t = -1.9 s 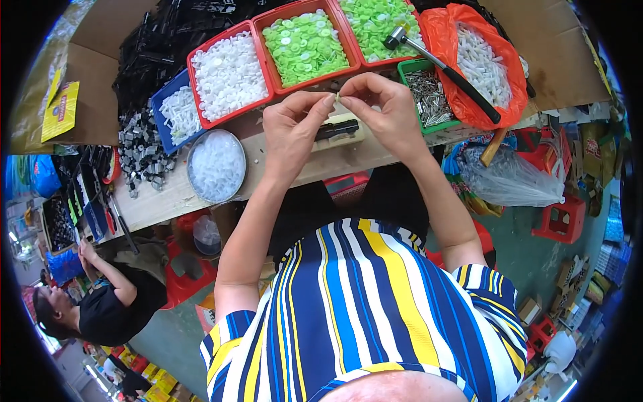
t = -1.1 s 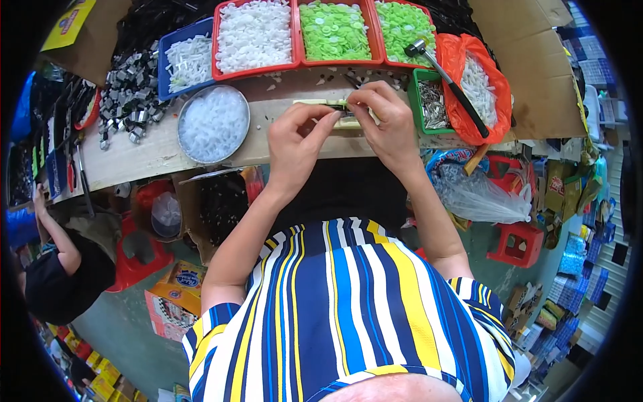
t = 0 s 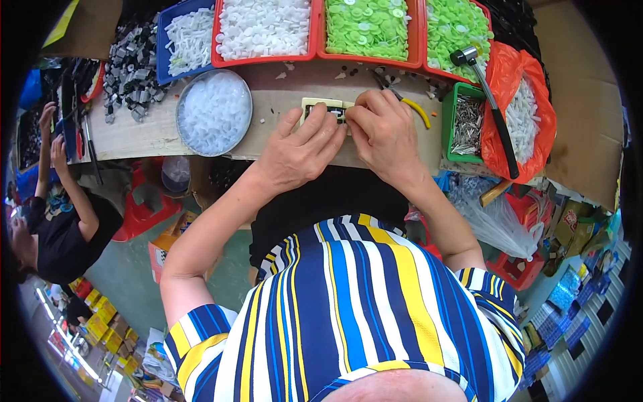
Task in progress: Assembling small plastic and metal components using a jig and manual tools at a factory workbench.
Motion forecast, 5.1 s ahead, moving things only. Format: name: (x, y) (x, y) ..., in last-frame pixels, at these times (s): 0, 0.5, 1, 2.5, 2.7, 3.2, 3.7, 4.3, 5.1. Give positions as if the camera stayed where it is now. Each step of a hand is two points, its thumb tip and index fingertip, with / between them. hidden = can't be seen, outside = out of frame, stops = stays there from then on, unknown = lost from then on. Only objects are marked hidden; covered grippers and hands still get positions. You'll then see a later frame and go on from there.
green plastic gear: hidden hidden hidden (411, 71) (396, 96) (389, 101) (392, 110) (376, 127) (353, 113)
small metal pin: hidden hidden hidden (451, 109) (416, 101) (400, 109) (394, 111) (376, 129) hidden
left hand: (325, 141)/(338, 125) (330, 137)/(340, 124) (334, 135)/(342, 122) (404, 67)/(410, 62) (386, 88)/(397, 88) (377, 91)/(388, 94) (383, 104)/(384, 107) (379, 144)/(379, 118) (337, 139)/(340, 119)
right hand: (353, 126)/(354, 120) (356, 129)/(356, 122) (431, 124)/(438, 110) (458, 119)/(465, 111) (427, 114)/(434, 103) (402, 122)/(414, 110) (395, 125)/(405, 118) (385, 133)/(389, 125) (361, 120)/(363, 115)

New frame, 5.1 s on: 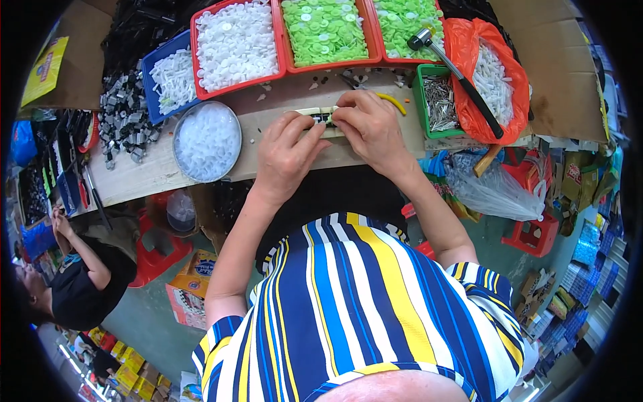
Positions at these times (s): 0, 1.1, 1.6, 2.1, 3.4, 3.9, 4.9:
white plastic tube: hidden hidden hidden hidden hidden (444, 76) (304, 128)
small white plastic lever: hidden hidden hidden hidden (175, 129) (201, 129) (237, 150)
left hand: (322, 145)/(320, 125) (323, 142)/(328, 127) (318, 149)/(322, 129) (168, 115)/(162, 108) (183, 118)/(181, 111) (199, 136)/(198, 130) (222, 160)/(220, 153)
right hand: (339, 122)/(340, 117) (357, 124)/(350, 112) (492, 97)/(501, 104) (506, 82)/(508, 82) (492, 75)/(496, 70) (449, 79)/(452, 70) (317, 131)/(315, 116)

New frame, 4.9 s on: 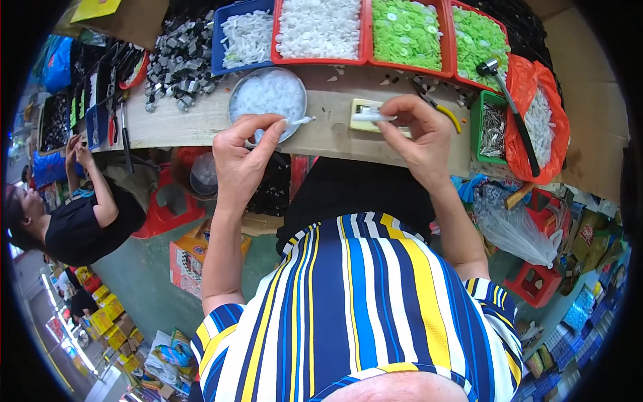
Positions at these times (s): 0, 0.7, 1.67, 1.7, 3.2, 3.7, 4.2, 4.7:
black plastic casing cover: hidden hidden hidden hidden hidden hidden outside (433, 72)
white plastic tube: (373, 118) (375, 122) (422, 124) stops
small white plastic lever: (299, 122) (349, 120) (397, 118) (397, 118) hidden hidden hidden hidden
left hand: (281, 127)/(280, 120) (341, 121)/(343, 115) (383, 126)/(385, 111) (383, 125)/(386, 111) (390, 128)/(395, 116) (388, 129)/(393, 115) (388, 124)/(392, 109) (375, 76)/(383, 73)
right hand: (382, 125)/(384, 110) (389, 136)/(392, 121) (426, 134)/(431, 123) (425, 134)/(430, 122) (472, 2)/outside (476, 2)/outside (453, 6)/outside (403, 92)/(404, 59)

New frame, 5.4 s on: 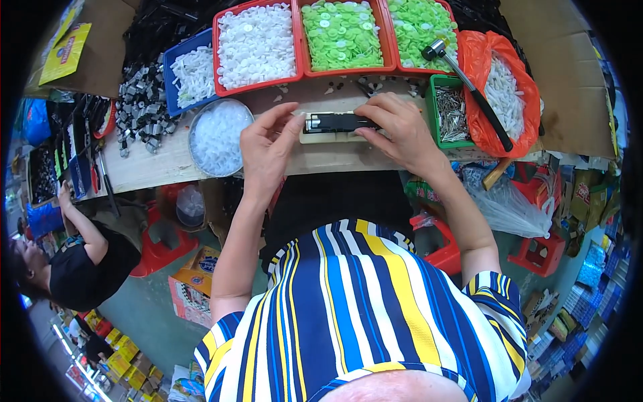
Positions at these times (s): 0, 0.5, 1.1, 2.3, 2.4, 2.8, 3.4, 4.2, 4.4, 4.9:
small mallet with black handle: (472, 90) (472, 90) (472, 90) (395, 143) (401, 142) (419, 137) (394, 133) (417, 144) (423, 147) (471, 87)
black plastic casing half: (340, 127) (340, 127) (340, 127) (340, 127) (340, 127) (340, 127) (340, 127) (340, 127) (340, 127) (354, 126)
left hand: (304, 118)/(301, 111) (296, 124)/(289, 111) (335, 139)/(340, 124) (339, 133)/(341, 124) (338, 134)/(341, 126) (341, 151)/(346, 130) (333, 151)/(335, 134) (345, 141)/(347, 122) (345, 142)/(347, 123) (349, 132)/(354, 110)
right hand: (361, 132)/(363, 113) (356, 131)/(356, 114) (370, 119)/(372, 99) (404, 146)/(401, 117) (398, 150)/(394, 121) (402, 140)/(403, 99) (382, 137)/(379, 104) (414, 147)/(416, 125) (418, 150)/(421, 126) (460, 80)/(463, 64)

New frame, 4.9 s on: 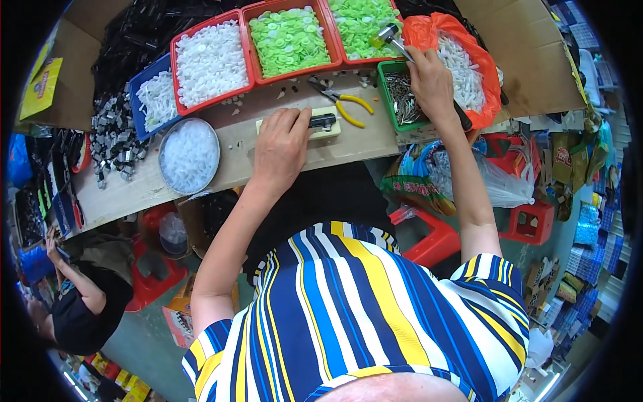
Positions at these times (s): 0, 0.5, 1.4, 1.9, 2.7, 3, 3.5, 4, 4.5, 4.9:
yellow-handled pliers: (339, 99) (339, 99) (336, 125) (338, 134) (344, 137) (347, 152) (342, 147) (347, 111) (334, 99) (336, 99)
black plastic casing half: (309, 125) (285, 110) (289, 138) (287, 143) (289, 148) (289, 175) (289, 173) hidden hidden hidden
black plastic casing cover: (309, 121) (290, 108) (294, 136) (292, 141) (294, 146) (294, 174) (293, 172) hidden hidden hidden
white plastic tube: hidden (292, 79) (297, 126) (295, 133) (303, 137) (303, 152) (296, 153) hidden hidden hidden
left hand: (307, 133)/(307, 110) (293, 117)/(286, 94) (309, 138)/(301, 130) (303, 140)/(299, 144) (314, 151)/(313, 139) (305, 159)/(313, 176) (297, 166)/(308, 178) (258, 223)/(244, 216) (190, 42)/(196, 35) (180, 16)/(187, 6)
right hand: (410, 64)/(410, 48) (358, 121)/(361, 106) (355, 140)/(347, 132) (354, 144)/(349, 138) (362, 146)/(357, 139) (361, 157)/(360, 153) (359, 159)/(352, 150) (361, 129)/(353, 116) (347, 119)/(346, 98) (350, 123)/(346, 102)

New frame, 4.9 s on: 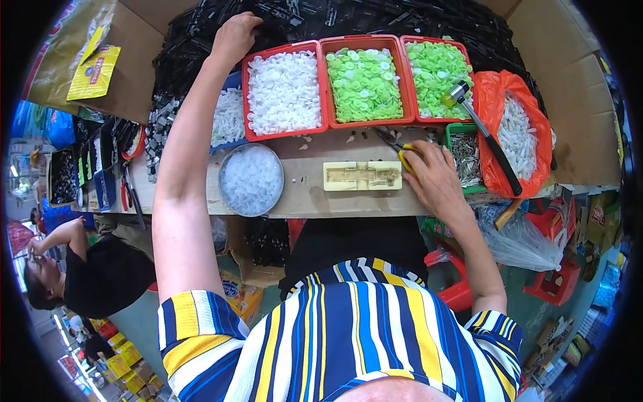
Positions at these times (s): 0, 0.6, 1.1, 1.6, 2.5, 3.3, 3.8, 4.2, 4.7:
black plastic casing half: hidden (390, 136) (358, 177) (349, 173) (350, 174) (365, 176) stops
small black and silver clip: hidden hidden hidden (182, 178) (245, 174) (339, 173) stops
left hand: (252, 28)/(259, 19) (385, 158)/(389, 141) (192, 179)/(190, 172) (186, 181)/(182, 171) (247, 184)/(244, 167) (332, 180)/(335, 168) (337, 191)/(337, 167) (311, 138)/(310, 128) (312, 105)/(313, 99)
right hand: (410, 175)/(410, 155) (390, 145)/(390, 122) (371, 182)/(370, 174) (364, 181)/(356, 171) (361, 179)/(357, 170) (435, 176)/(434, 167) (462, 163)/(465, 158) (462, 162)/(464, 159) (460, 159)/(461, 153)

